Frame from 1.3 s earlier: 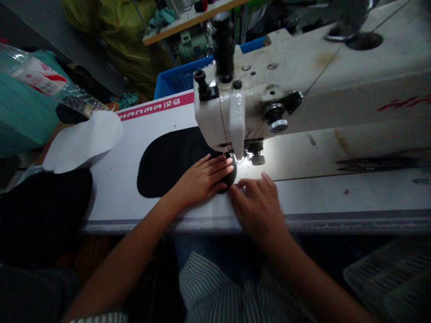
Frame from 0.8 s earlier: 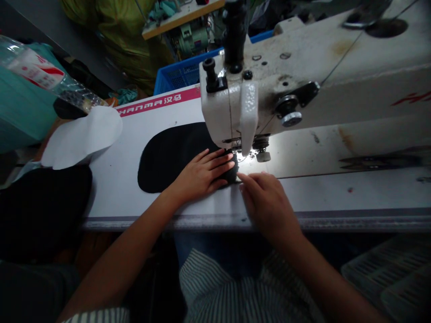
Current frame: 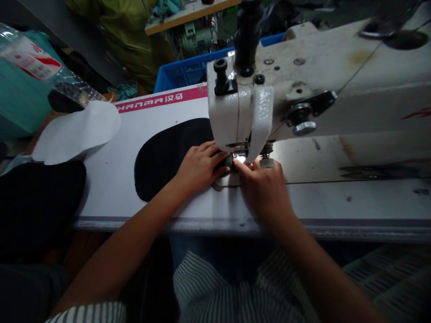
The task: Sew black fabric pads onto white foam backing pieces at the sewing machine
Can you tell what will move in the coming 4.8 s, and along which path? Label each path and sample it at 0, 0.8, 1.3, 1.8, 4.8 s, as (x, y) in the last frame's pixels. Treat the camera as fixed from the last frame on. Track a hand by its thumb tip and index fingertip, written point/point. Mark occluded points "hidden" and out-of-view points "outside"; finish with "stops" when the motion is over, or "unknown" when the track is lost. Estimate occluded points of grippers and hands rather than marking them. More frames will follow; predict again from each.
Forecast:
black fabric pad: (176, 157) (189, 202) (212, 202) (186, 182) (195, 80)
white foam backing piece: (79, 132) (79, 132) (79, 132) (79, 132) (68, 164)
left hand: (227, 168)/(229, 153) (227, 168)/(220, 150) (225, 163)/(215, 144) (168, 232)/(170, 211) (73, 182)/(81, 166)
right hand: (243, 172)/(235, 161) (243, 172)/(236, 163) (244, 172)/(237, 164) (243, 179)/(237, 166) (220, 208)/(218, 193)

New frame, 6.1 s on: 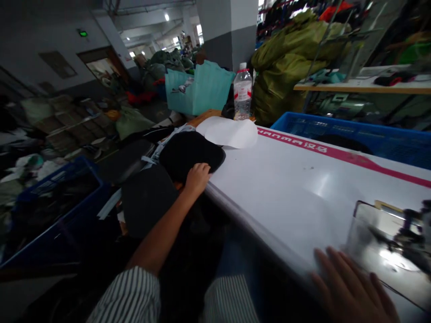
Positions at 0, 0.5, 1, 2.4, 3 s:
black fabric pad: (191, 154) (234, 206) (347, 308) outside hidden
left hand: (213, 174)/(213, 169) (254, 240)/(256, 238) (242, 240)/(247, 237) (315, 261)/(309, 234) (339, 257)/(328, 254)
right hand: (321, 283)/(314, 256) (310, 282)/(309, 244) unknown

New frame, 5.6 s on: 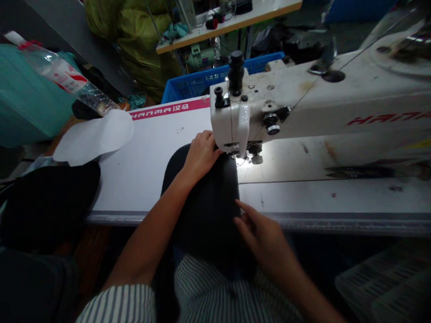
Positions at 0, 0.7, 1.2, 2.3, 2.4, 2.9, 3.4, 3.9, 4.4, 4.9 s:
black fabric pad: (205, 205) (199, 199) (200, 197) (201, 191) (199, 187) (198, 158) (198, 151) (199, 150) (196, 143) (187, 161)
right hand: (238, 220)/(234, 203) (257, 243)/(253, 222) (256, 247)/(250, 229) (247, 246)/(234, 231) (247, 242)/(234, 227) (236, 193)/(227, 185) (234, 180)/(228, 173) (244, 187)/(236, 177) (243, 173)/(233, 164) (244, 172)/(233, 164)

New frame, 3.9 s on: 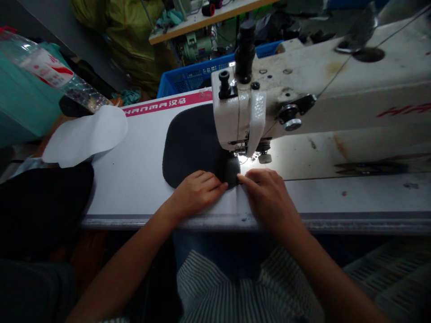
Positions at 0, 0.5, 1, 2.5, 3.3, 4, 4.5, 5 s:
black fabric pad: (199, 148) (195, 140) (186, 160) (183, 170) (186, 171) (185, 161) (184, 176) (191, 182)
left hand: (221, 190)/(225, 187) (219, 177)/(227, 172) (232, 168)/(234, 168) (208, 196)/(219, 188) (218, 202)/(224, 190) (223, 174)/(230, 169) (227, 171)/(233, 161) (221, 174)/(230, 160)
right hand: (249, 186)/(239, 177) (247, 172)/(236, 162) (247, 171)/(236, 162) (224, 212)/(219, 200) (233, 206)/(230, 193) (238, 180)/(234, 172) (241, 172)/(235, 162) (242, 207)/(231, 195)

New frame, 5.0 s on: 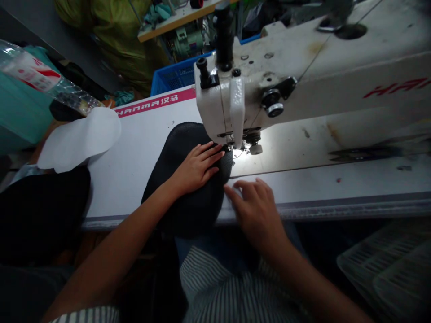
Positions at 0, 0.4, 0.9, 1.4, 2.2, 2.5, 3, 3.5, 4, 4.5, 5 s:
black fabric pad: (187, 179) (191, 183) (190, 185) (192, 187) (189, 189) (187, 190) (196, 197) (197, 197) (199, 198) (199, 198) (196, 190)
left hand: (217, 169)/(224, 154) (218, 171)/(224, 156) (216, 169)/(224, 156) (216, 169)/(225, 157) (211, 165)/(219, 154) (211, 166)/(218, 154) (220, 168)/(236, 157) (217, 169)/(229, 157) (216, 168)/(230, 157) (214, 169)/(231, 158) (218, 164)/(228, 155)
right hand: (238, 201)/(227, 189) (233, 183)/(222, 173) (245, 198)/(232, 186) (239, 182)/(231, 175) (231, 178)/(226, 175) (227, 178)/(226, 178) (238, 176)/(232, 173) (236, 176)/(231, 164) (240, 176)/(233, 160) (240, 178)/(233, 171) (240, 175)/(233, 172)

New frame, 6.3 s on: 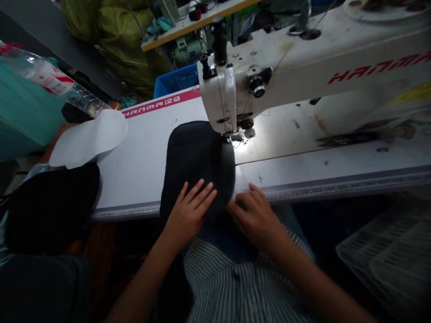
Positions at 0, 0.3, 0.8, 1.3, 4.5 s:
black fabric pad: (199, 169) (200, 169) (202, 168) (201, 164) (182, 145)
white foam backing piece: (90, 139) (90, 139) (90, 139) (90, 139) (204, 204)
black fabric pad: (53, 205) (53, 205) (53, 205) (53, 205) (154, 190)
left hand: (199, 209)/(217, 193) (204, 209)/(219, 193) (227, 167)/(237, 155) (221, 163)/(228, 154) (116, 221)/(140, 212)
right hand: (234, 208)/(228, 205) (236, 206)/(231, 202) (243, 202)/(232, 190) (247, 197)/(233, 186) (184, 182)/(191, 183)

